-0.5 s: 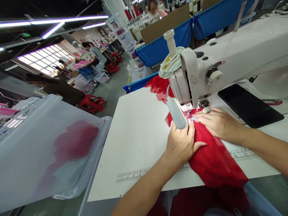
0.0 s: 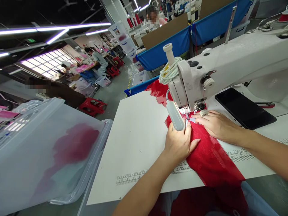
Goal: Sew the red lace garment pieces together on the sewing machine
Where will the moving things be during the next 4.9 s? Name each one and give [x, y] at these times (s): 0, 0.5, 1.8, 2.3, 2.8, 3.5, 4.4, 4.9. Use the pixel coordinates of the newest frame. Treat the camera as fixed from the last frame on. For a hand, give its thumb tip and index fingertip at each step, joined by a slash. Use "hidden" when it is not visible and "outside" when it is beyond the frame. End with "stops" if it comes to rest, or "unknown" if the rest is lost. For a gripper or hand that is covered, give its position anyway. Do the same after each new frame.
red lace and mesh garment piece: [211, 155] [208, 152] [218, 156] [213, 157] [211, 153] [219, 154] [214, 160] [214, 158]
left hand: [200, 138]/[189, 123] [184, 128]/[183, 129] [207, 152]/[202, 150] [199, 150]/[199, 149] [214, 152]/[199, 168] [196, 155]/[195, 159] [197, 140]/[199, 143] [200, 135]/[195, 141]
right hand: [201, 122]/[193, 124] [209, 119]/[200, 121] [228, 160]/[225, 167] [226, 164]/[222, 169] [223, 169]/[215, 163] [224, 142]/[227, 146] [224, 149]/[218, 143] [231, 153]/[223, 151]

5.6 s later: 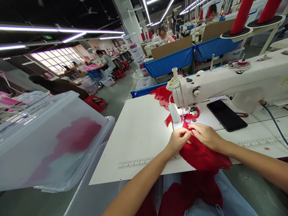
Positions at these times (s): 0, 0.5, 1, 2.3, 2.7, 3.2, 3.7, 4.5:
red lace and mesh garment piece: [201, 152] [199, 148] [202, 146] stops
left hand: [193, 131]/[186, 139] [182, 128]/[184, 133] [190, 134]/[186, 128] [191, 137]/[186, 127] [190, 137]/[186, 126] [189, 137]/[187, 126] [189, 136]/[186, 125] [188, 133]/[186, 126]
right hand: [193, 129]/[188, 132] [197, 131]/[190, 131] [197, 129]/[189, 130] [195, 129]/[185, 128] stops

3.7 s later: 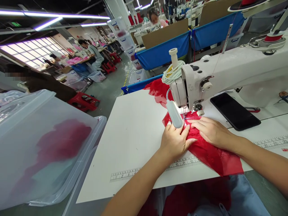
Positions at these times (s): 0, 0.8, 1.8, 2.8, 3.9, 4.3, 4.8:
red lace and mesh garment piece: [207, 150] [209, 149] [206, 148] [208, 147] [206, 144] stops

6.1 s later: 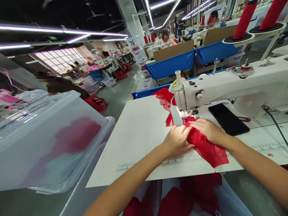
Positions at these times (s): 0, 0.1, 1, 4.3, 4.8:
red lace and mesh garment piece: [202, 144] [202, 143] [200, 143] [196, 135] [195, 139]
left hand: [196, 146]/[190, 131] [194, 145]/[188, 134] [193, 150]/[198, 152] [181, 132]/[183, 136] [183, 135]/[188, 132]
right hand: [197, 129]/[188, 126] [196, 129]/[188, 126] [201, 139]/[195, 140] [198, 129]/[196, 135] unknown

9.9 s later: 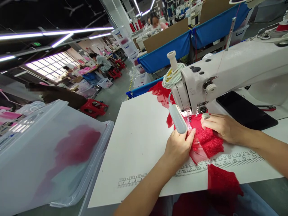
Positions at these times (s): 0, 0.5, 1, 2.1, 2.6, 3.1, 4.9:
red lace and mesh garment piece: [204, 140] [203, 137] [202, 138] [204, 139] [204, 138] [206, 137] [195, 124]
left hand: [186, 137]/[193, 128] [185, 136]/[192, 127] [188, 136]/[192, 127] [186, 137]/[194, 129] [185, 135]/[192, 127] [193, 141]/[196, 143] [184, 130]/[180, 131]
right hand: [211, 124]/[211, 132] [213, 125]/[212, 132] [208, 125]/[204, 130] [209, 123]/[208, 129] [209, 122]/[208, 129] [208, 122]/[209, 128] [204, 121]/[206, 124]

